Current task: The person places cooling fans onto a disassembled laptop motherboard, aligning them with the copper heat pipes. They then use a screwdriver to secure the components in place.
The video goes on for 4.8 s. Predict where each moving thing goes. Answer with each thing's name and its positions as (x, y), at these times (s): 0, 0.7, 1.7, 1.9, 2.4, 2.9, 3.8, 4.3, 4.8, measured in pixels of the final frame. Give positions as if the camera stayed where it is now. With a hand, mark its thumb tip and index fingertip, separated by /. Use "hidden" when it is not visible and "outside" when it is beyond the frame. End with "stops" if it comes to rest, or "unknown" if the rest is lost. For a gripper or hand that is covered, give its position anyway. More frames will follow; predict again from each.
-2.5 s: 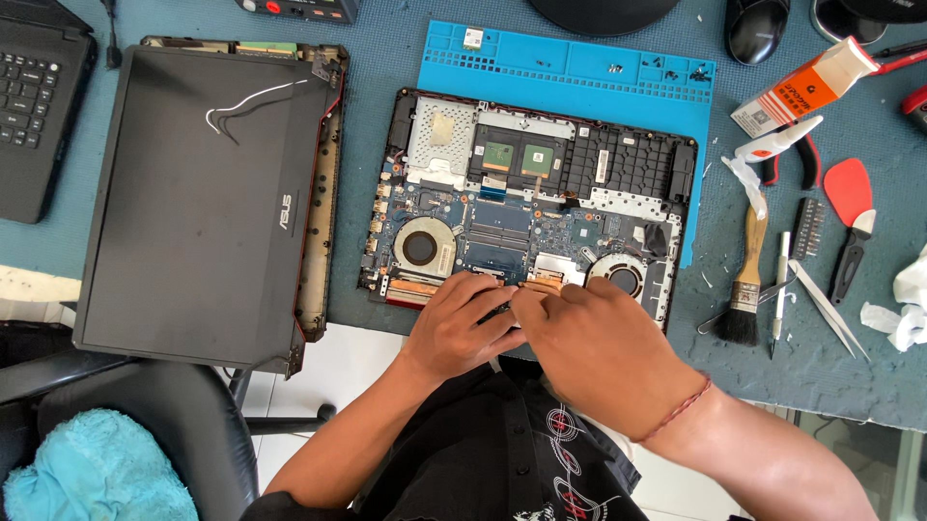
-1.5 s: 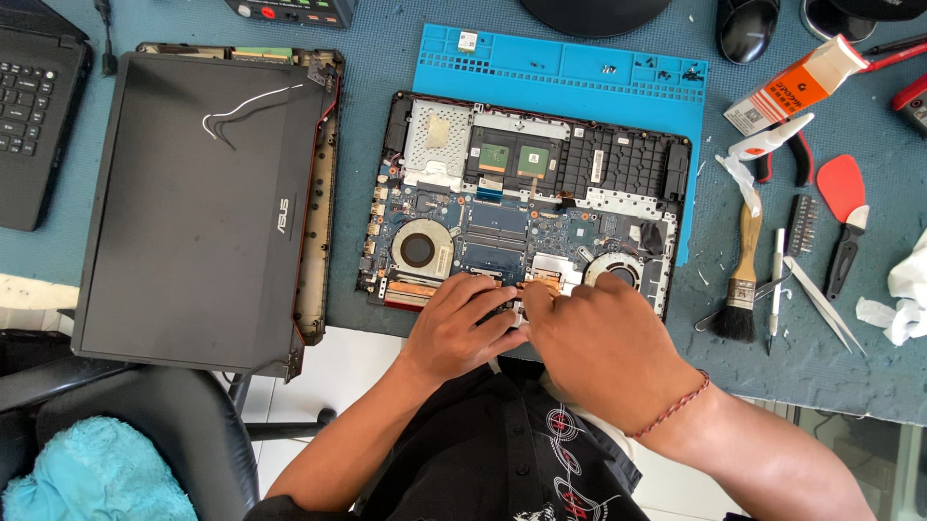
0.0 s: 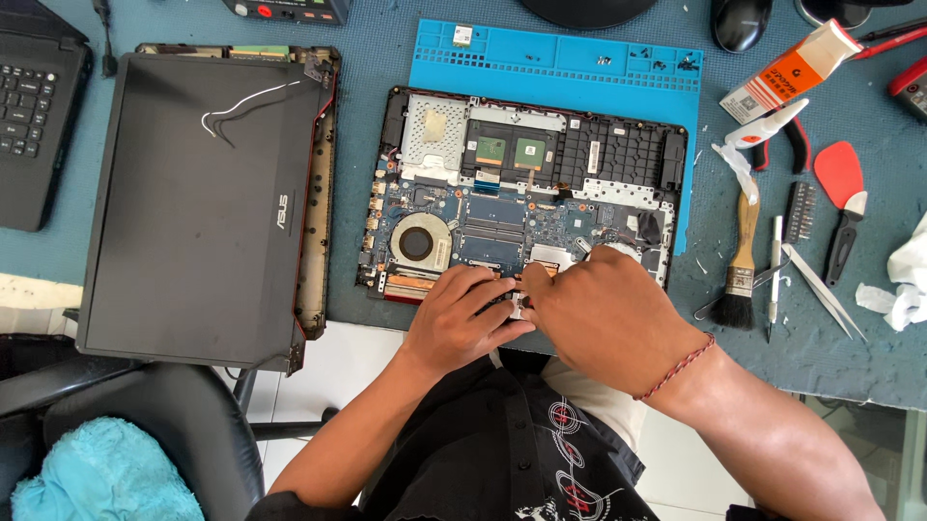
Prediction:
black and red precision screwdriver: hidden (548, 291) (615, 321) (615, 324) (620, 321) (602, 304) (671, 303) (679, 302) (677, 296)
left hand: (536, 322)/(507, 310) (539, 321)/(513, 310) (571, 327)/(574, 326) (566, 325)/(566, 323) (559, 314)/(554, 306) (559, 301)/(554, 293) (603, 72)/(598, 46) (579, 64)/(589, 72) (584, 54)/(587, 68)
right hand: (540, 311)/(559, 293) (550, 297)/(570, 294) (615, 324)/(617, 310) (616, 322)/(611, 315) (621, 323)/(619, 312) (600, 309)/(601, 294) (666, 308)/(664, 292) (674, 304)/(669, 290) (673, 301)/(669, 287)

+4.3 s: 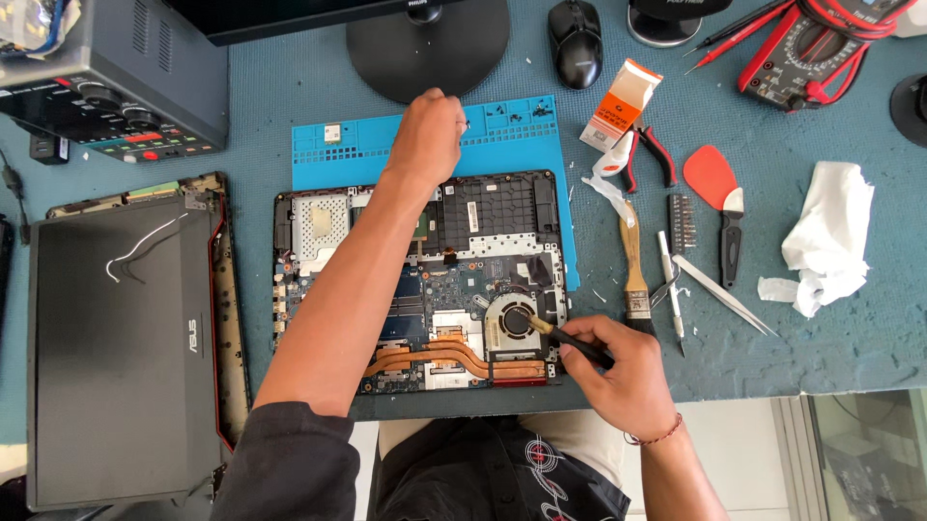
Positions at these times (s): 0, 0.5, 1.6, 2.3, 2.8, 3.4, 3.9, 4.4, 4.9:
black and red precision screwdriver: (574, 343) (571, 338) (499, 387) (497, 380) (493, 398) (491, 412) (506, 400) (505, 400) (504, 392)
left hand: (451, 128)/(461, 134) (444, 124)/(448, 137) (443, 384)/(449, 387) (448, 399)/(445, 377) (442, 405)/(434, 406) (441, 417)/(440, 412) (435, 424)/(439, 411) (450, 402)/(449, 396) (458, 394)/(442, 386)
right hand: (568, 347)/(564, 333) (566, 344)/(563, 330) (494, 394)/(480, 383) (494, 387)/(480, 380) (483, 401)/(478, 389) (483, 414)/(478, 408) (501, 401)/(495, 392) (497, 399)/(489, 395) (496, 392)/(485, 391)

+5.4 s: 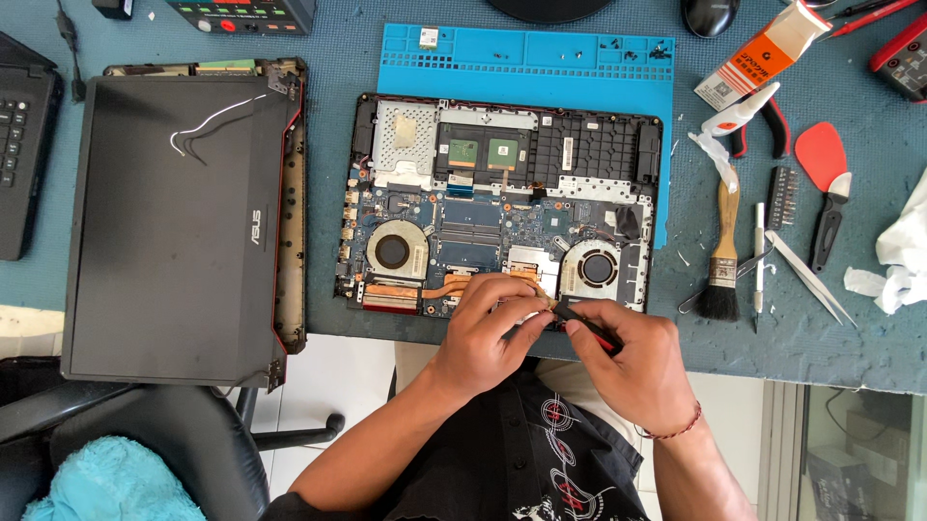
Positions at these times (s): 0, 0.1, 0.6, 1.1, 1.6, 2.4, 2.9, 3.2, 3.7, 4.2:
black and red precision screwdriver: (581, 323) (578, 322) (575, 317) (597, 313) (605, 326) (612, 336) (615, 307) (620, 293) (593, 265) (577, 253)
tiny black screw: hidden hidden hidden hidden hidden (536, 310) (537, 311) (538, 306) (542, 273) (532, 267)
left hand: (548, 314)/(544, 304) (544, 313)/(541, 303) (538, 305)/(539, 297) (520, 277)/(528, 275) (529, 291)/(536, 288) (531, 313)/(532, 306) (532, 323)/(529, 310) (532, 321)/(528, 303) (541, 330)/(519, 302) (526, 316)/(486, 256)
right hand: (574, 326)/(570, 314) (571, 326)/(568, 308) (570, 319)/(568, 304) (594, 321)/(594, 306) (597, 335)/(595, 313) (603, 344)/(590, 310) (623, 294)/(647, 291) (621, 296)/(667, 272) (587, 266)/(620, 232) (578, 254)/(603, 216)

